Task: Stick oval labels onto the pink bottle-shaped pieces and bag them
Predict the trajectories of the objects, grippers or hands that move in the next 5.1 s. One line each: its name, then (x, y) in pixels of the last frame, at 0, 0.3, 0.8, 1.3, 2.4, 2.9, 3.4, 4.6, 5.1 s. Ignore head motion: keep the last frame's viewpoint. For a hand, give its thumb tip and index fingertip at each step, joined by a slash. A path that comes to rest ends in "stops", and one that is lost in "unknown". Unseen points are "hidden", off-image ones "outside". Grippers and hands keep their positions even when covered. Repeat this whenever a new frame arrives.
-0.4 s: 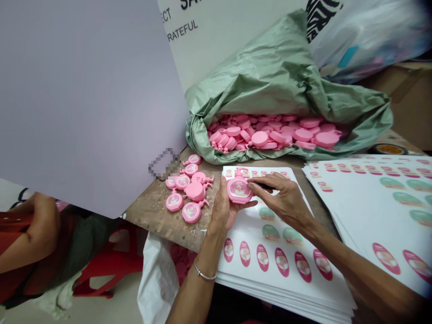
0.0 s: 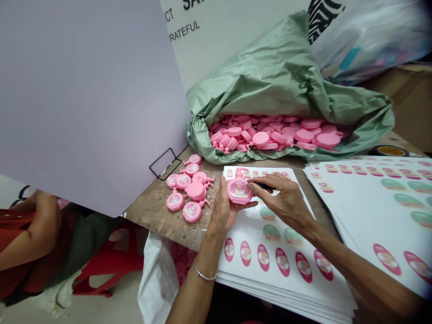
black tweezers: (262, 185) (261, 185) (261, 177) (279, 139) (245, 187) (247, 191) (243, 195) (262, 189) (262, 189)
pink bottle-shaped piece: (239, 190) (240, 189) (240, 189) (205, 183) (199, 178) stops
pink bottle-shaped piece: (261, 139) (261, 139) (261, 139) (261, 134) (220, 183) (227, 178) (228, 177) (239, 193) (238, 193)
oval picture label: (239, 189) (240, 188) (240, 188) (205, 182) hidden hidden hidden hidden hidden
oval picture label: hidden hidden hidden (230, 195) (230, 195) (230, 195) (229, 195) (239, 192) (239, 192)
left hand: (224, 176)/(243, 179) (230, 176)/(244, 179) (252, 189)/(244, 180) (194, 170)/(197, 174) (225, 174)/(220, 171) (231, 171)/(228, 170) (235, 174)/(231, 172) (223, 176)/(245, 182) (222, 177)/(245, 183)
right hand: (250, 185)/(247, 182) (250, 184)/(247, 182) (246, 181)/(252, 167) (262, 142)/(271, 142) (242, 187)/(243, 189) (242, 191)/(243, 193) (235, 196)/(241, 196) (249, 190)/(247, 187) (249, 190)/(247, 188)

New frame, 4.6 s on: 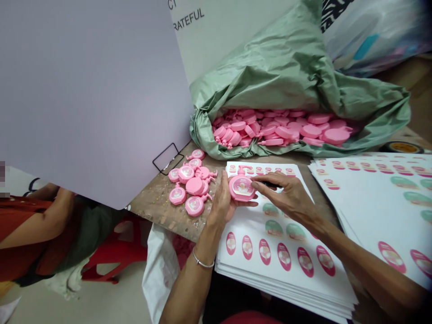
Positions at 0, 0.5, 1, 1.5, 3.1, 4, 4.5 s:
black tweezers: (266, 184) (266, 184) (264, 184) (264, 183) (271, 169) (266, 178) (264, 177)
pink bottle-shaped piece: (242, 187) (241, 188) (240, 187) (240, 188) (174, 173) stops
pink bottle-shaped piece: hidden hidden hidden hidden (250, 155) (239, 184) (239, 186)
left hand: (226, 171)/(248, 177) (225, 172)/(249, 178) (224, 171)/(246, 175) (224, 169)/(246, 176) (221, 159)/(221, 159) (242, 172)/(242, 175) (243, 173)/(244, 177)
right hand: (252, 184)/(250, 182) (252, 185)/(250, 183) (251, 185)/(249, 182) (251, 183)/(249, 181) (260, 155)/(264, 167) (262, 177)/(262, 179) (261, 175)/(260, 177)

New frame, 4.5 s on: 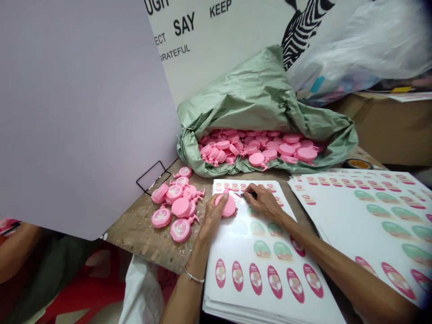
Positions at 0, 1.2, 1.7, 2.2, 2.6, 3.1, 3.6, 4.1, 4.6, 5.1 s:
black tweezers: (250, 195) (252, 209) (253, 208) (256, 208) (253, 211) (251, 211) (250, 210) (246, 202) (271, 169) (260, 179)
pink bottle-shaped piece: (225, 206) (229, 210) (231, 212) (228, 209) (229, 212) (228, 211) (228, 211) (230, 213) (178, 204) (163, 208)
pink bottle-shaped piece: (257, 159) (257, 159) (257, 159) (257, 159) (257, 159) (257, 159) (257, 159) (257, 159) (257, 159) (242, 181)
oval picture label: (236, 195) (231, 213) (231, 214) (230, 212) (228, 216) (226, 215) (226, 215) (226, 215) (178, 201) hidden
left hand: (229, 193)/(230, 197) (212, 197)/(227, 197) (222, 197)/(229, 198) (210, 194)/(224, 196) (208, 196)/(227, 197) (207, 196)/(226, 196) (205, 196)/(226, 196) (231, 212)/(230, 200) (190, 195)/(186, 194) (223, 196)/(217, 184)
right hand: (246, 193)/(247, 195) (237, 208)/(235, 204) (237, 207)/(235, 205) (243, 206)/(240, 201) (237, 212)/(234, 208) (236, 211)/(234, 207) (235, 210)/(234, 205) (247, 201)/(247, 191) (257, 173)/(263, 167) (255, 183)/(252, 180)

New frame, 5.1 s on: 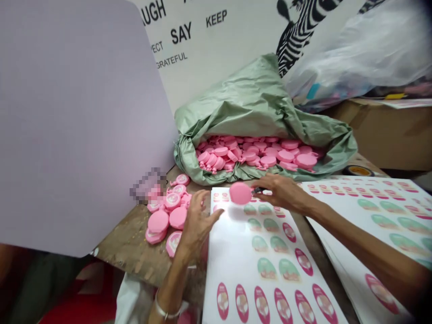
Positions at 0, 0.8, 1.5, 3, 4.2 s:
black tweezers: (259, 190) (230, 206) (229, 201) (253, 230) (252, 228)
pink bottle-shaped piece: (240, 193) (210, 219) (213, 220) (226, 236) (226, 237)
oval picture label: (219, 210) (216, 206) (214, 204) (226, 237) (224, 236)
left hand: (221, 211)/(214, 197) (214, 208)/(214, 206) (215, 213)/(210, 205) (207, 215)/(222, 213) (206, 214)/(225, 215)
right hand: (254, 194)/(250, 191) (229, 206)/(230, 208) (216, 199)/(229, 202) (234, 233)/(233, 230) (233, 232)/(232, 229)

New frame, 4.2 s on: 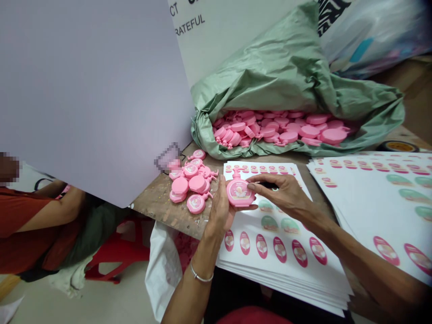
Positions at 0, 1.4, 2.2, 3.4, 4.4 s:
black tweezers: (266, 184) (290, 163) (284, 180) stops
pink bottle-shaped piece: (240, 192) (211, 189) (193, 168) hidden hidden
oval picture label: (240, 190) (212, 188) hidden hidden hidden
labelled pink bottle-shaped piece: (199, 154) (199, 154) (199, 154) (199, 154) (187, 184)
white sack: (166, 267) (166, 267) (166, 267) (161, 283) (171, 270)
left hand: (224, 173)/(240, 177) (220, 184)/(216, 181) (170, 164)/(170, 163) (157, 247)/(163, 245) (157, 197)/(169, 197)
right hand: (248, 185)/(247, 186) (276, 163)/(279, 157) (208, 208)/(200, 170) (178, 274)/(158, 262) (178, 191)/(181, 183)

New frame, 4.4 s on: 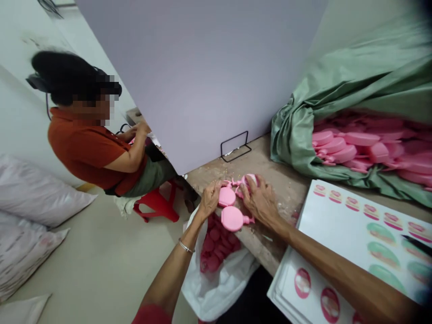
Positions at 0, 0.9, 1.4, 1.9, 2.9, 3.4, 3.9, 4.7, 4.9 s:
black tweezers: (419, 245) (419, 245) (406, 239) (428, 214) outside outside outside (423, 304) (328, 226)
pink bottle-shaped piece: hidden hidden hidden hidden hidden (271, 206) (277, 206) (325, 293) (331, 295)
bunch of plain pink pieces: hidden hidden (366, 144) (366, 144) (345, 174) (334, 189) (334, 189) (334, 189) (329, 187)
white sack: (216, 263) (214, 272) (217, 240) stops
left hand: (219, 181)/(228, 186) (196, 222)/(200, 229) (270, 212)/(270, 219) (316, 160)/(296, 144) unknown
right hand: (244, 185)/(246, 177) (248, 234)/(250, 248) outside/(431, 242) outside unknown

